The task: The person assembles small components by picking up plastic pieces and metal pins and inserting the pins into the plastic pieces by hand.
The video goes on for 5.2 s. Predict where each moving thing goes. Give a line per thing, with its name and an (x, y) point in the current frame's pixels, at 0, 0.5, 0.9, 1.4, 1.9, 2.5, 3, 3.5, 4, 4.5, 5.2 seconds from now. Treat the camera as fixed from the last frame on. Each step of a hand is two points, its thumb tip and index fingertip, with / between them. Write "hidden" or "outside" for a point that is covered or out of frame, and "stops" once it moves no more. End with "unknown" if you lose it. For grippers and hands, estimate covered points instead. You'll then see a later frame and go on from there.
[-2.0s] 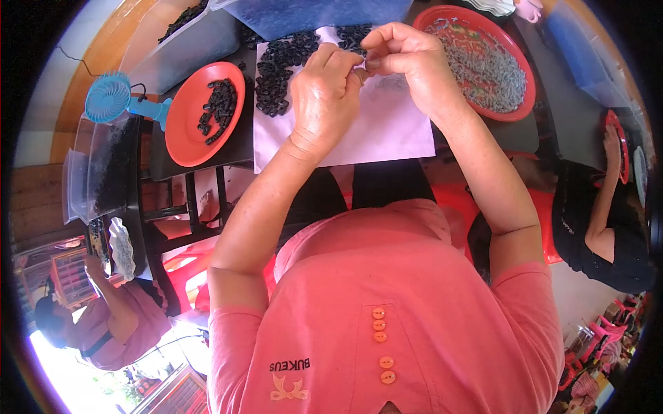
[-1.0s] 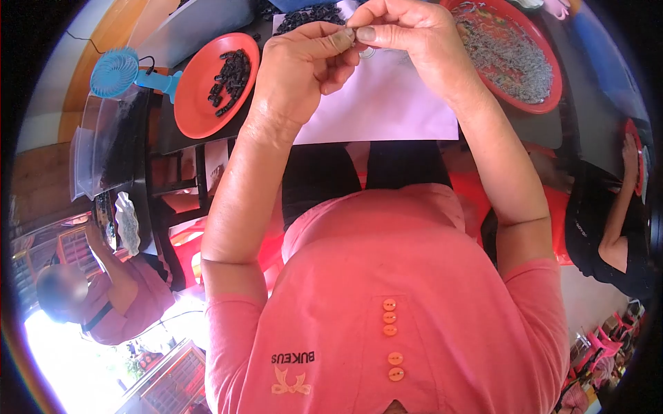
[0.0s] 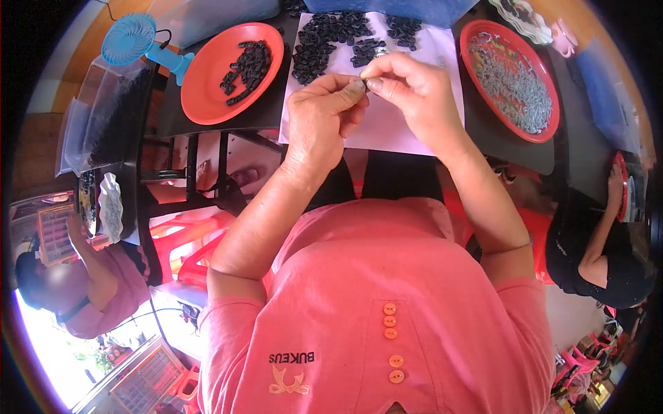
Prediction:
black plastic connector housing: (366, 84) (368, 97) (353, 96) (345, 93) (337, 86) (360, 78) (365, 77) (361, 76) (361, 78) (358, 77) (354, 77)
left hand: (357, 82)/(364, 86) (361, 96)/(368, 99) (346, 100)/(352, 98) (340, 92)/(347, 94) (330, 88)/(338, 89) (357, 81)/(358, 78) (360, 79)/(362, 76) (356, 79)/(361, 77) stops
right hand: (375, 83)/(371, 78) (394, 89)/(385, 84) (376, 73)/(368, 70) (368, 78)/(361, 73) (364, 74)/(353, 69) (367, 71)/(355, 62) (375, 70)/(359, 60) (374, 66)/(354, 52) (370, 66)/(353, 60) (361, 72)/(348, 64) (353, 79)/(341, 71)

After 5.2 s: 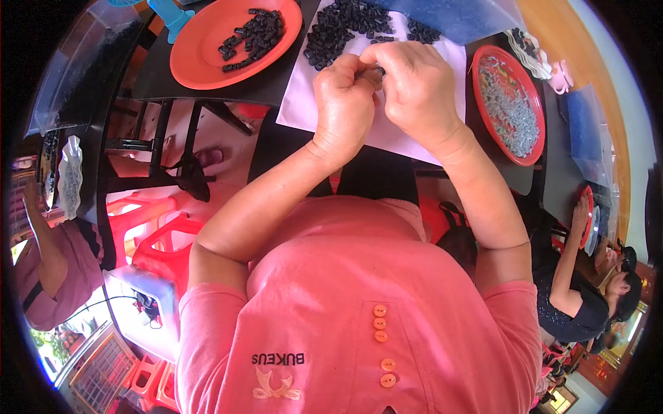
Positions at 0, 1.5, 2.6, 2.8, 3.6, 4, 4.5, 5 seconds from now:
left hand: (375, 70)/(380, 75) (380, 70)/(387, 76) (378, 72)/(382, 77) (379, 73)/(382, 79) (379, 79)/(383, 83) (369, 82)/(376, 85) (356, 67)/(369, 73) (349, 68)/(365, 61)
right hand: (380, 72)/(374, 61) (377, 78)/(379, 61) (401, 62)/(385, 51) (396, 64)/(381, 58) (382, 80)/(377, 72) (372, 89)/(373, 78) (358, 86)/(362, 68) (355, 88)/(358, 67)

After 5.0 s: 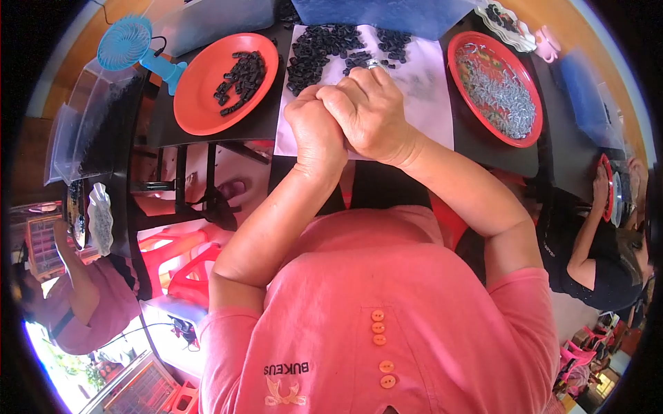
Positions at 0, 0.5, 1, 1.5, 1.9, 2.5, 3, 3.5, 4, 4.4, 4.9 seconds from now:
thin metal pin: hidden hidden hidden (402, 87) (418, 74) (432, 69) (414, 80) (423, 73) (420, 71) (405, 67) hidden
left hand: (323, 93)/(337, 83) (248, 62)/(245, 58) (392, 78)/(395, 68) (391, 80)/(392, 86) (381, 79)/(380, 75) (396, 78)/(398, 72) (408, 77)/(407, 87) (365, 57)/(366, 49) (378, 55)/(384, 50) (399, 75)/(395, 76) (385, 71)/(387, 76)
right hand: (329, 111)/(326, 93) (414, 57)/(412, 43) (441, 74)/(440, 65) (410, 88)/(411, 82) (421, 77)/(420, 69) (435, 73)/(435, 65) (418, 84)/(417, 76) (426, 78)/(426, 74) (425, 75)/(424, 73) (415, 72)/(411, 66) (399, 81)/(397, 69)

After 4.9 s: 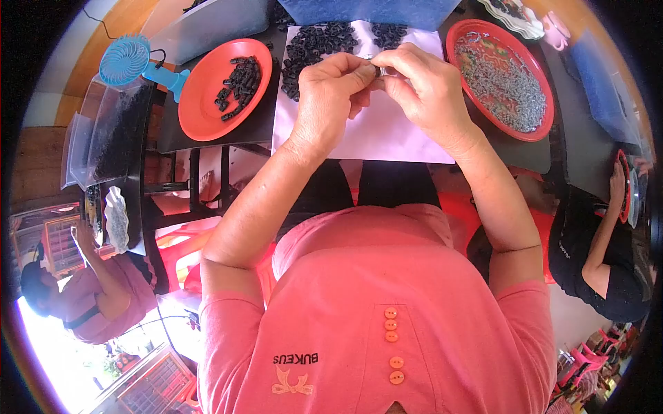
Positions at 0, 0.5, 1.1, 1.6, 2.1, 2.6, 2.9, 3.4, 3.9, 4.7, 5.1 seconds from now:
black plastic connector housing: (377, 70) (359, 91) (352, 92) (329, 54) (352, 76) (352, 78) stops
left hand: (371, 68)/(375, 73) (358, 95)/(359, 97) (348, 95)/(353, 93) (321, 58)/(335, 57) (345, 78)/(351, 78) (349, 83)/(354, 83) (348, 84)/(353, 83) (350, 85)/(354, 83) (351, 84)/(355, 84) (353, 88)/(355, 84) (347, 87)/(352, 91)
right hand: (386, 77)/(381, 65) (408, 66)/(402, 60) (399, 61)/(394, 54) (340, 109)/(332, 108) (363, 70)/(350, 67) (355, 73)/(344, 72) (355, 72)/(344, 68) (361, 69)/(342, 67) (366, 70)/(346, 69) (360, 74)/(345, 70) (348, 86)/(342, 84)

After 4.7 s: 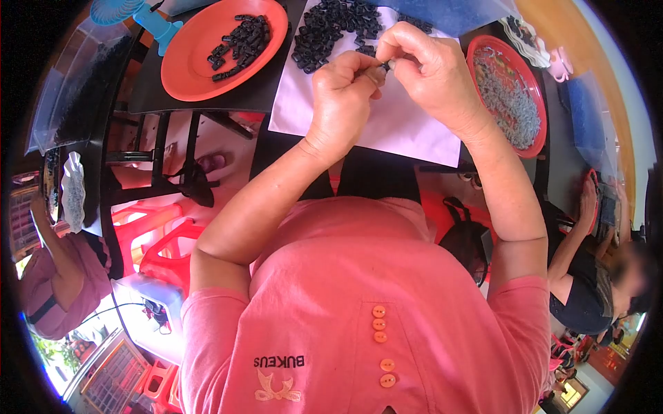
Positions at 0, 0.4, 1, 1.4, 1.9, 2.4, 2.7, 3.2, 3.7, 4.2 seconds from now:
left hand: (381, 72)/(383, 68) (375, 69)/(378, 75) (379, 70)/(382, 71) (369, 71)/(374, 76) (362, 67)/(370, 69) (358, 67)/(371, 72) (361, 72)/(370, 74) (367, 74)/(373, 74) (369, 75)/(374, 76) (374, 72)/(376, 74)
right hand: (400, 60)/(389, 52) (382, 69)/(381, 65) (396, 61)/(386, 53) (376, 71)/(374, 65) (364, 75)/(364, 59) (363, 82)/(362, 62) (368, 80)/(363, 65) (389, 63)/(377, 57) (384, 69)/(378, 65) (392, 60)/(383, 56)

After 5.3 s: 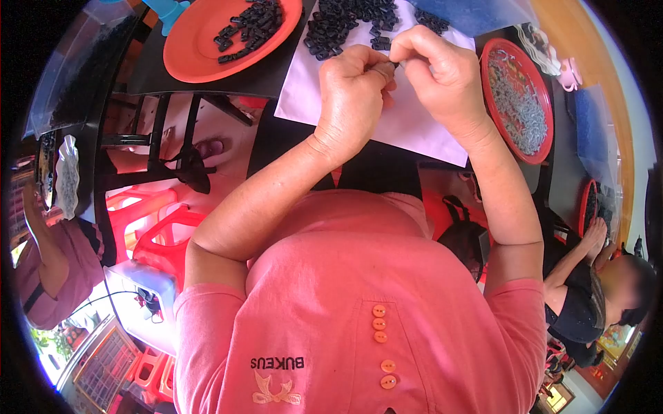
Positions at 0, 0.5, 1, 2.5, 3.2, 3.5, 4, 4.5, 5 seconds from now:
thin metal pin: hidden hidden hidden hidden (454, 69) (463, 65) (459, 69) (454, 61) (430, 51)
left hand: (391, 65)/(392, 66) (383, 64)/(388, 70) (384, 78)/(393, 72) (439, 76)/(445, 70) (449, 76)/(450, 66) (431, 73)/(430, 62) (398, 27)/(396, 16) (432, 39)/(427, 38) (415, 59)/(418, 47)
right hand: (413, 59)/(401, 53) (392, 70)/(386, 56) (385, 80)/(386, 66) (494, 77)/(497, 68) (467, 68)/(461, 54) (471, 66)/(466, 51) (468, 69)/(468, 54) (465, 61)/(463, 46) (438, 51)/(434, 37)

